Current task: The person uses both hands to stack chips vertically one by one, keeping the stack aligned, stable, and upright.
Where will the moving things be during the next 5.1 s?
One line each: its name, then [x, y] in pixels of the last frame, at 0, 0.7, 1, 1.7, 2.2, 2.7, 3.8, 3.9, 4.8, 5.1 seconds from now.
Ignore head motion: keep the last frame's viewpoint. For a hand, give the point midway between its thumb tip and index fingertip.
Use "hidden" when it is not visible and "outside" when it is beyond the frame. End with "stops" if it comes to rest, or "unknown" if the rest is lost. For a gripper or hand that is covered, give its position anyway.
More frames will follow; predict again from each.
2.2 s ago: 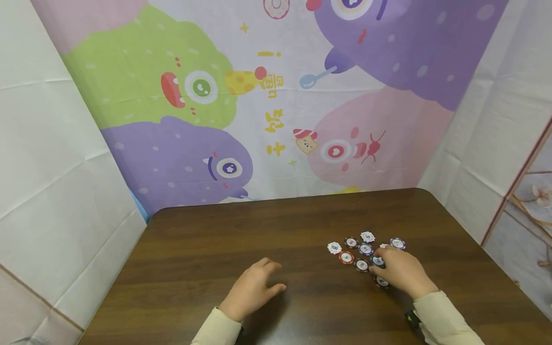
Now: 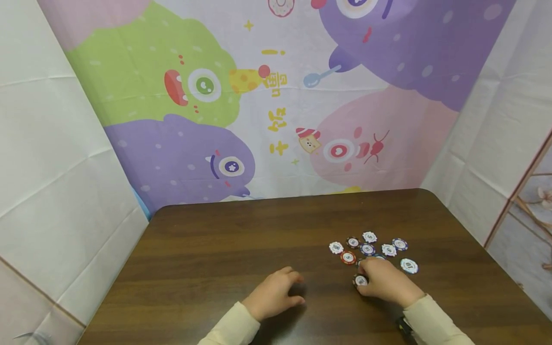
black poker chip: [361, 281] [329, 285] [320, 287] [311, 289] [309, 290] [310, 291] [311, 292] [311, 292] [305, 290] [305, 290]
right hand: [355, 276] [325, 280] [317, 282] [306, 286] [305, 287] [307, 286] [336, 261] [339, 260] [361, 254] [360, 259]

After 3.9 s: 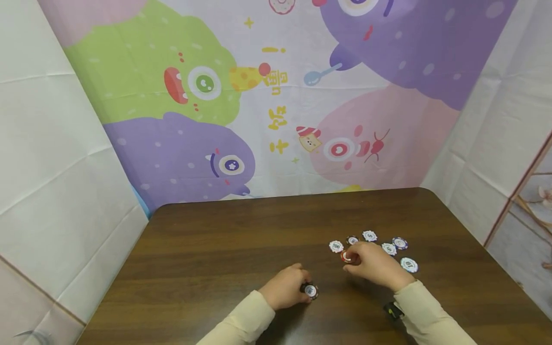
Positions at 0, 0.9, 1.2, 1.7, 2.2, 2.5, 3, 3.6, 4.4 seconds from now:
brown poker chip: [364, 264] [364, 264] [364, 264] [364, 264] [363, 264] [363, 264] [358, 258] [339, 262] [316, 278]
right hand: [339, 258] [361, 253] [360, 258] [359, 261] [358, 262] [357, 261] [354, 257] [334, 259] [312, 274]

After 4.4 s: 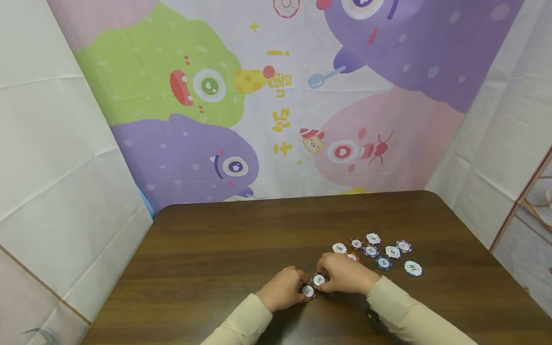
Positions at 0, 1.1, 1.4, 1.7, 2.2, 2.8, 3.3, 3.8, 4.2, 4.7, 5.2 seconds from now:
brown poker chip: [319, 280] [309, 288] stops
red poker chip: [353, 257] [353, 257] [353, 257] [353, 257] [353, 257] [353, 257] [353, 257] [350, 258] [350, 258] [344, 258] [327, 269]
right hand: [315, 276] [308, 284] [307, 285] [307, 286] [308, 284] [322, 259] [343, 251] [346, 256] [347, 256] [339, 256] [321, 264]

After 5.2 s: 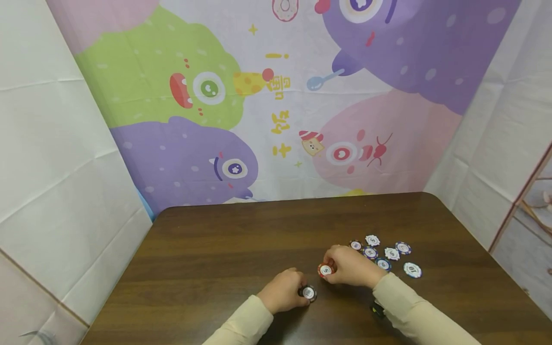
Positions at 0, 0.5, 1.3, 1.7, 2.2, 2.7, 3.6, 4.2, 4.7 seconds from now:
red poker chip: [326, 270] [316, 284] [309, 290] stops
right hand: [320, 266] [312, 280] [306, 287] [306, 288] [305, 288] [313, 264] [331, 246] [334, 251] [335, 250]

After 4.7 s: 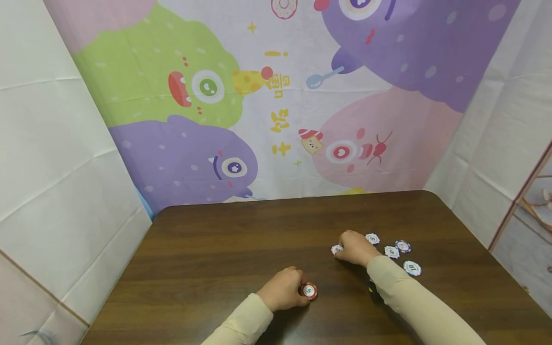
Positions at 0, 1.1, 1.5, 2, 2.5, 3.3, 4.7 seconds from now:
white 500 poker chip: [337, 250] [329, 254] [321, 266] [316, 280] [311, 287] stops
right hand: [335, 249] [324, 252] [317, 262] [312, 276] [307, 282] [305, 284] [307, 277]

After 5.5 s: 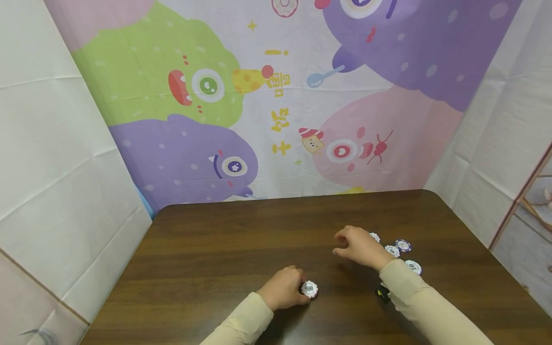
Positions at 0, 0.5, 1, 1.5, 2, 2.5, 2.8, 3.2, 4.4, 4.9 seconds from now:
brown poker chip: hidden hidden [355, 243] [355, 243] [354, 243] [353, 243] [346, 245] [335, 251] [312, 280] [311, 284]
right hand: [329, 241] [343, 232] [348, 240] [350, 243] [350, 243] [348, 242] [340, 241] [329, 248] [308, 274] [306, 280]

